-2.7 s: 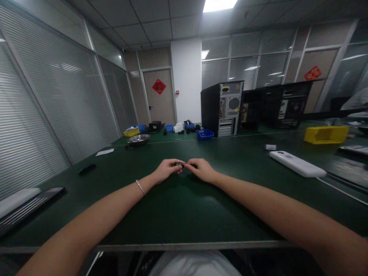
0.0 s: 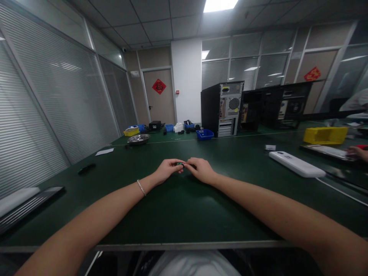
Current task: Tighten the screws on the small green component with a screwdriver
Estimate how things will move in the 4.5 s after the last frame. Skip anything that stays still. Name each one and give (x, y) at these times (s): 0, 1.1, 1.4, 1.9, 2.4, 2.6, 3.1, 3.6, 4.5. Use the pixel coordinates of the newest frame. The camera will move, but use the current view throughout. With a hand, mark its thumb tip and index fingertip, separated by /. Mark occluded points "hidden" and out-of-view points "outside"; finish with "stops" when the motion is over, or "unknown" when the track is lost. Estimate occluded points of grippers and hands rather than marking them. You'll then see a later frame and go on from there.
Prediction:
small green and black circuit component: (180, 165) (180, 162) (181, 162) (181, 162) (181, 163) (181, 164) (181, 165) (182, 173) (180, 170)
left hand: (183, 167)/(186, 163) (182, 166)/(182, 159) (181, 164)/(182, 157) (181, 165)/(184, 159) (181, 165)/(184, 160) (181, 166)/(185, 162) (181, 166)/(185, 162) (185, 172)/(189, 175) (185, 175)/(184, 170)
right hand: (186, 166)/(186, 169) (187, 165)/(184, 162) (186, 166)/(183, 166) (188, 164)/(186, 166) (188, 164)/(188, 167) (187, 165)/(188, 168) (188, 165)/(187, 169) (188, 163)/(189, 167) (190, 175)/(186, 171)

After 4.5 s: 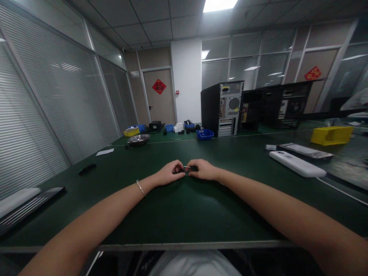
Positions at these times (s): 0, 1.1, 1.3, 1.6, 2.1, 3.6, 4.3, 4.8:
left hand: (185, 175)/(184, 170) (181, 162)/(185, 165) (184, 166)/(187, 165) (185, 172)/(188, 161) stops
right hand: (190, 175)/(186, 171) (186, 165)/(184, 167) (186, 165)/(184, 167) stops

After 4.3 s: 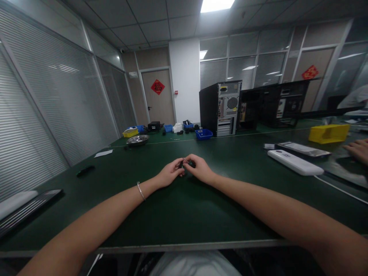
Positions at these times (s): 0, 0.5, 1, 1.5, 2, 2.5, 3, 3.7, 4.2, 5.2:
small green and black circuit component: (182, 165) (182, 164) (180, 163) (181, 164) (181, 164) (170, 158) (169, 159) (178, 164) stops
left hand: (185, 171)/(188, 161) (186, 171)/(188, 162) (184, 169)/(184, 160) (184, 172)/(183, 162) (184, 171)/(184, 163) (171, 155)/(174, 152) (170, 155)/(173, 155) (178, 162)/(184, 159) (180, 164)/(184, 163) (181, 169)/(185, 164)
right hand: (186, 165)/(184, 164) (185, 164)/(184, 165) (186, 168)/(182, 163) (185, 169)/(183, 164) (185, 170)/(183, 166) (185, 169)/(180, 159) (185, 170)/(181, 166) (186, 164)/(185, 164) (186, 166)/(185, 166) (185, 166)/(189, 170)

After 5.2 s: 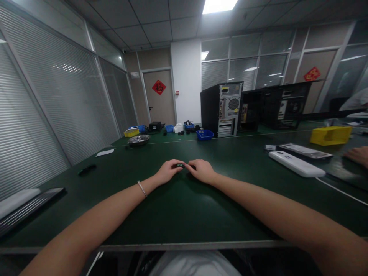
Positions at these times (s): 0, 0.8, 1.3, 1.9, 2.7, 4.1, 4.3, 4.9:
left hand: (182, 169)/(186, 164) (181, 166)/(185, 163) (180, 166)/(185, 164) (181, 166)/(184, 163) (181, 165)/(183, 161) (178, 160)/(180, 158) (178, 160)/(181, 159) (182, 163)/(185, 158)

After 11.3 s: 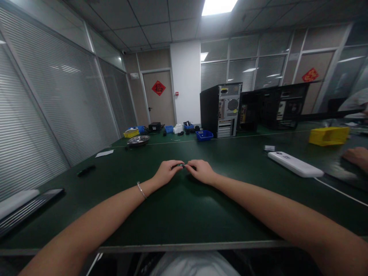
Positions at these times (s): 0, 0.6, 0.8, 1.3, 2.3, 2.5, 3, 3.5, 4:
small green and black circuit component: (181, 166) (182, 167) (182, 167) (181, 166) (179, 173) (181, 176) (181, 169) stops
left hand: (182, 168)/(186, 164) (182, 169)/(186, 165) (183, 169)/(186, 166) (182, 168)/(183, 165) (186, 180)/(184, 174) (184, 186)/(184, 175) (182, 176)/(183, 165) stops
right hand: (186, 166)/(189, 171) (186, 167)/(188, 172) (186, 167)/(188, 172) (188, 163)/(191, 169) (187, 171)/(188, 172) (190, 182)/(187, 176) (188, 176)/(187, 171) (186, 173)/(185, 167) (185, 173)/(184, 168)

